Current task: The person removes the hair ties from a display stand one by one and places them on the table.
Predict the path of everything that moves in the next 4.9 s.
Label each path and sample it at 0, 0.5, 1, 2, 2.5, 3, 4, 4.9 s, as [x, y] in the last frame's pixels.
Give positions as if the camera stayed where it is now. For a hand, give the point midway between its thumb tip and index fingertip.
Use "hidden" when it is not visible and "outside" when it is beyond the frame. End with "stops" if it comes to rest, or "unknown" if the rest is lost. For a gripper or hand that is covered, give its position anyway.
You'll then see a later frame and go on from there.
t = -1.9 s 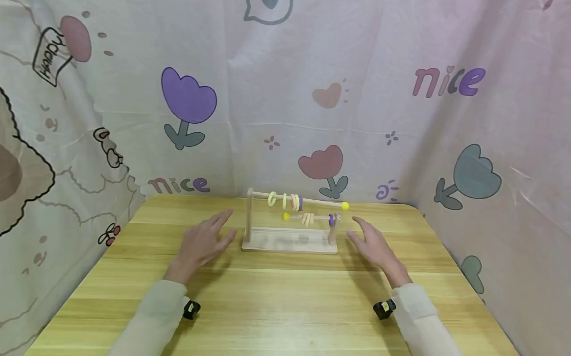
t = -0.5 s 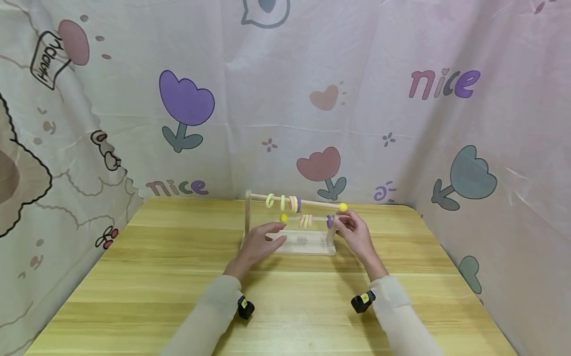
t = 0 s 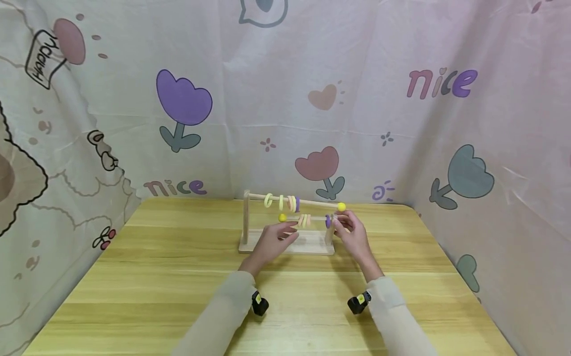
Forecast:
peach hair tie: [302, 221] [302, 221] [298, 220] [287, 219] [279, 218] [275, 221] [258, 239] [235, 251]
left hand: [293, 230] [297, 228] [292, 226] [280, 227] [274, 227] [268, 232] [252, 251] [225, 262]

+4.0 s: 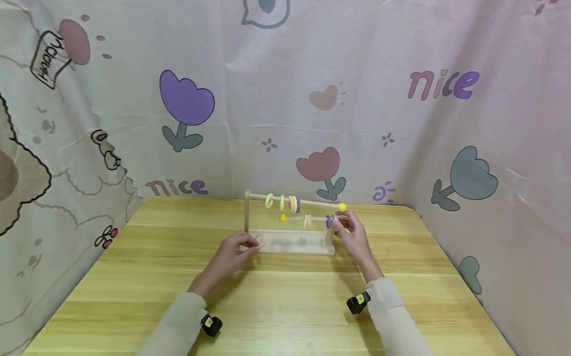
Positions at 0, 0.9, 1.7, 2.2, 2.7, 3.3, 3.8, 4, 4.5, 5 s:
peach hair tie: [259, 239] [236, 251] [215, 257] [205, 260] [198, 263] [194, 266] [193, 270] stops
left hand: [252, 250] [226, 262] [204, 267] [194, 269] [187, 274] [183, 277] [183, 280] [182, 279] [198, 260] [233, 251]

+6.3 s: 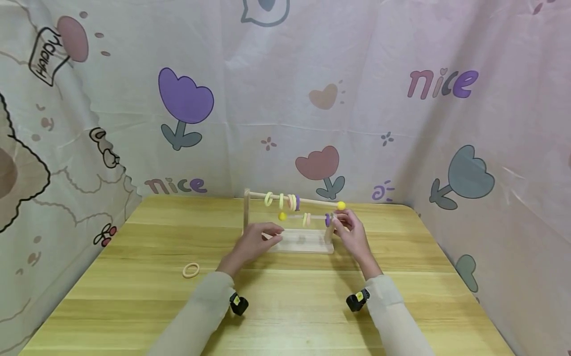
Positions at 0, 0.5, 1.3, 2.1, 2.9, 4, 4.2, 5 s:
pale yellow hair tie: [305, 220] [305, 220] [305, 220] [305, 218] [296, 218] [284, 218] [282, 218] [276, 223]
left hand: [277, 237] [284, 235] [297, 230] [301, 227] [291, 226] [276, 227] [275, 226] [267, 233]

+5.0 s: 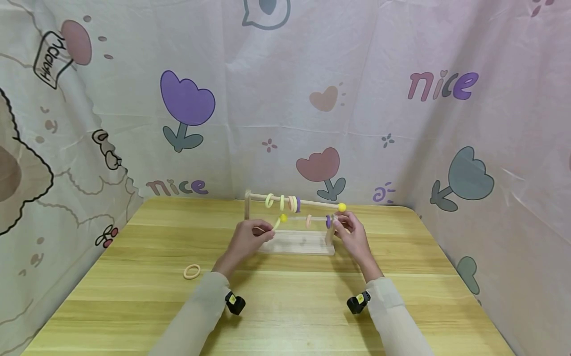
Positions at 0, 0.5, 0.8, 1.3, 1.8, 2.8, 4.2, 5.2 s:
pale yellow hair tie: [277, 224] [263, 239] [253, 243] [235, 251] [221, 256] [213, 267] stops
left hand: [267, 234] [252, 250] [239, 255] [221, 261] [207, 267] [200, 275] [222, 255] [265, 246]

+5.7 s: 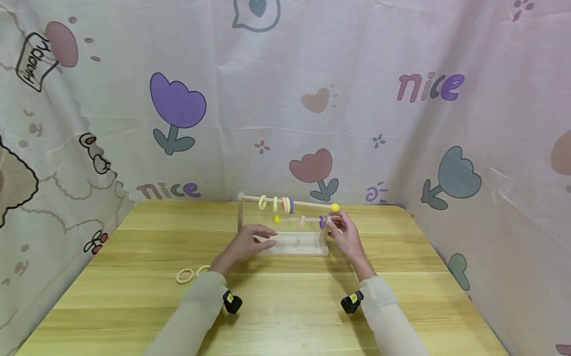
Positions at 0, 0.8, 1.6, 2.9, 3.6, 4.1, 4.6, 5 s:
pink hair tie: [302, 222] [302, 222] [302, 223] [287, 223] [279, 223] [274, 221] stops
left hand: [270, 240] [291, 237] [297, 234] [281, 231] [272, 231] [266, 228] stops

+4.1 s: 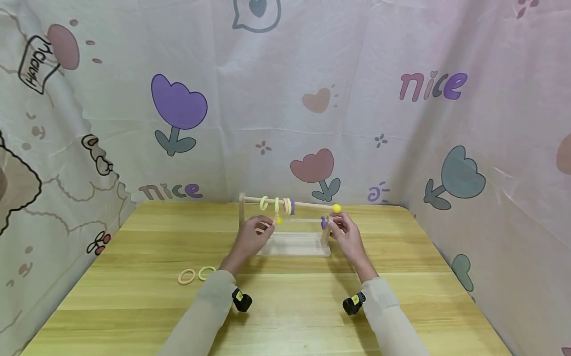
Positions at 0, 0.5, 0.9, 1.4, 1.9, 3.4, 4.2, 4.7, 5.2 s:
pink hair tie: [276, 222] [275, 220] [275, 219] [273, 218] [269, 220] [240, 251] [231, 263] [229, 267] [227, 270]
left hand: [268, 229] [267, 229] [267, 227] [265, 224] [262, 228] [232, 259] [222, 270] [219, 276] [219, 280]

